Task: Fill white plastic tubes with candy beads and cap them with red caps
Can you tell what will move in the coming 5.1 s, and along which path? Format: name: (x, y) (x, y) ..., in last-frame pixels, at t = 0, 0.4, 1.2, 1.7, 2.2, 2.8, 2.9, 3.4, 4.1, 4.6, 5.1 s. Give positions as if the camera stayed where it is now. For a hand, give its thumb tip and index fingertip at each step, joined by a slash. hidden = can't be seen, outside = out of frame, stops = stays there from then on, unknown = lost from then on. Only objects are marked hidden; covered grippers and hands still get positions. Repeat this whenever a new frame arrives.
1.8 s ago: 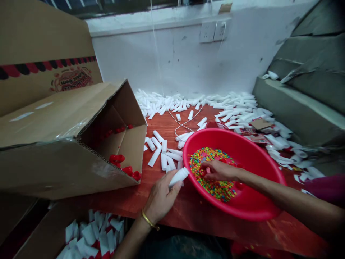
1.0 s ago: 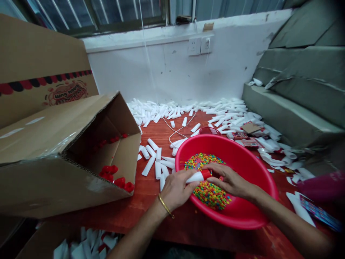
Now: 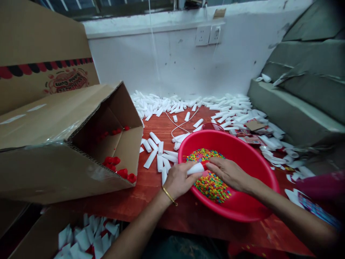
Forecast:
white plastic tube: (195, 169) (193, 179) hidden hidden hidden hidden hidden hidden hidden hidden hidden
red cap: (205, 165) (203, 174) hidden hidden hidden hidden hidden hidden hidden hidden hidden
white plastic tube: (164, 176) (164, 176) (164, 176) (166, 176) (197, 171) (199, 168) (201, 170) (155, 206) hidden hidden hidden
red cap: hidden hidden hidden (200, 168) (209, 167) (208, 166) (209, 168) (166, 202) hidden hidden hidden
white plastic tube: (160, 163) (160, 163) (160, 163) (160, 163) (160, 163) (160, 163) (160, 163) (160, 163) (160, 163) (163, 173) (175, 168)
red cap: hidden hidden hidden hidden hidden hidden hidden hidden hidden (201, 173) (210, 166)
left hand: (202, 175)/(200, 165) (194, 185)/(192, 172) (140, 204)/(148, 194) (168, 180)/(170, 170) (200, 175)/(201, 166) (205, 175)/(201, 166) (205, 175)/(201, 167) (163, 212)/(162, 196) (152, 182)/(161, 170) (158, 184)/(168, 172) (178, 174)/(176, 168)
right hand: (204, 165)/(212, 175) (207, 160)/(213, 176) (206, 164)/(203, 165) (200, 174)/(198, 169) (212, 170)/(205, 164) (208, 160)/(212, 175) (207, 164)/(211, 173) (222, 162)/(228, 161) (207, 172)/(204, 174) (202, 180)/(199, 175) (207, 172)/(204, 164)

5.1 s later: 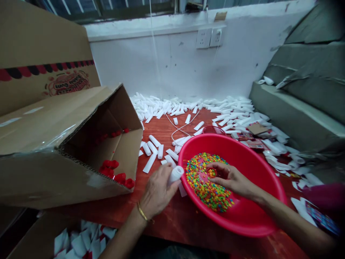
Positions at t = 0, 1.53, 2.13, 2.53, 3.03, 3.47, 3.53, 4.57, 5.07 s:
white plastic tube: (175, 175) (201, 182) (150, 221) hidden hidden hidden hidden hidden hidden
red cap: (212, 173) (210, 178) (162, 213) hidden hidden hidden hidden hidden hidden
white plastic tube: (170, 160) (170, 160) (170, 160) (170, 160) (167, 175) (191, 176) (197, 177) (201, 179) hidden
red cap: hidden hidden (234, 171) (227, 172) (204, 183) (210, 172) (211, 172) (209, 175) hidden
left hand: (178, 181)/(176, 173) (204, 187)/(203, 175) (155, 227)/(155, 211) unknown
right hand: (209, 179)/(206, 169) (208, 170)/(212, 187) (234, 175)/(230, 169) (227, 175)/(224, 172) (202, 194)/(199, 189) (208, 179)/(205, 170) (207, 179)/(204, 170) (209, 167)/(216, 186) unknown

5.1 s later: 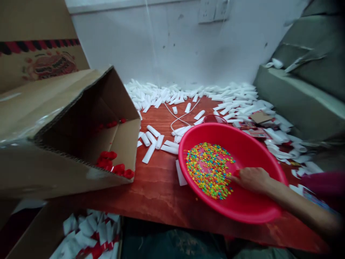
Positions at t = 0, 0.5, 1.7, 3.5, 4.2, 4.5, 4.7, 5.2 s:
white plastic tube: (149, 153) (149, 153) (203, 165) hidden hidden hidden hidden hidden
red cap: hidden (225, 170) (215, 162) hidden hidden hidden hidden hidden
white plastic tube: hidden hidden hidden hidden (168, 168) (172, 164) (194, 165) (200, 167)
red cap: hidden hidden hidden hidden hidden (202, 163) (207, 161) (211, 161)

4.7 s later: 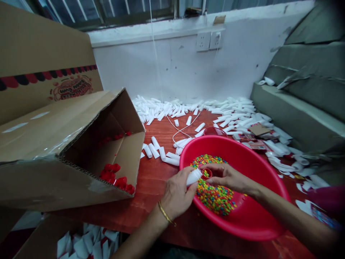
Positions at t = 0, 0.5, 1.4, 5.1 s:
white plastic tube: (194, 177) (199, 179) (200, 185) hidden
red cap: (206, 173) (210, 174) (208, 180) hidden
left hand: (195, 183)/(195, 169) (201, 184)/(203, 172) (208, 192)/(200, 178) unknown

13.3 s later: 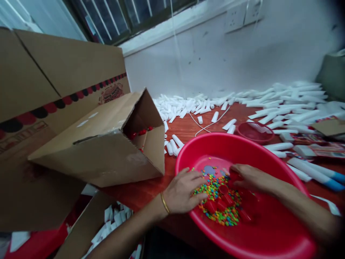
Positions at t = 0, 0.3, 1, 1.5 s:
red cap: (234, 175) (232, 171) (228, 170) (229, 175)
left hand: (204, 193)/(205, 181) (175, 171)/(172, 163) (174, 155)/(172, 151) (179, 162)/(177, 161)
right hand: (233, 181)/(234, 178) (232, 176)/(232, 175) (226, 172)/(226, 170) (230, 177)/(225, 173)

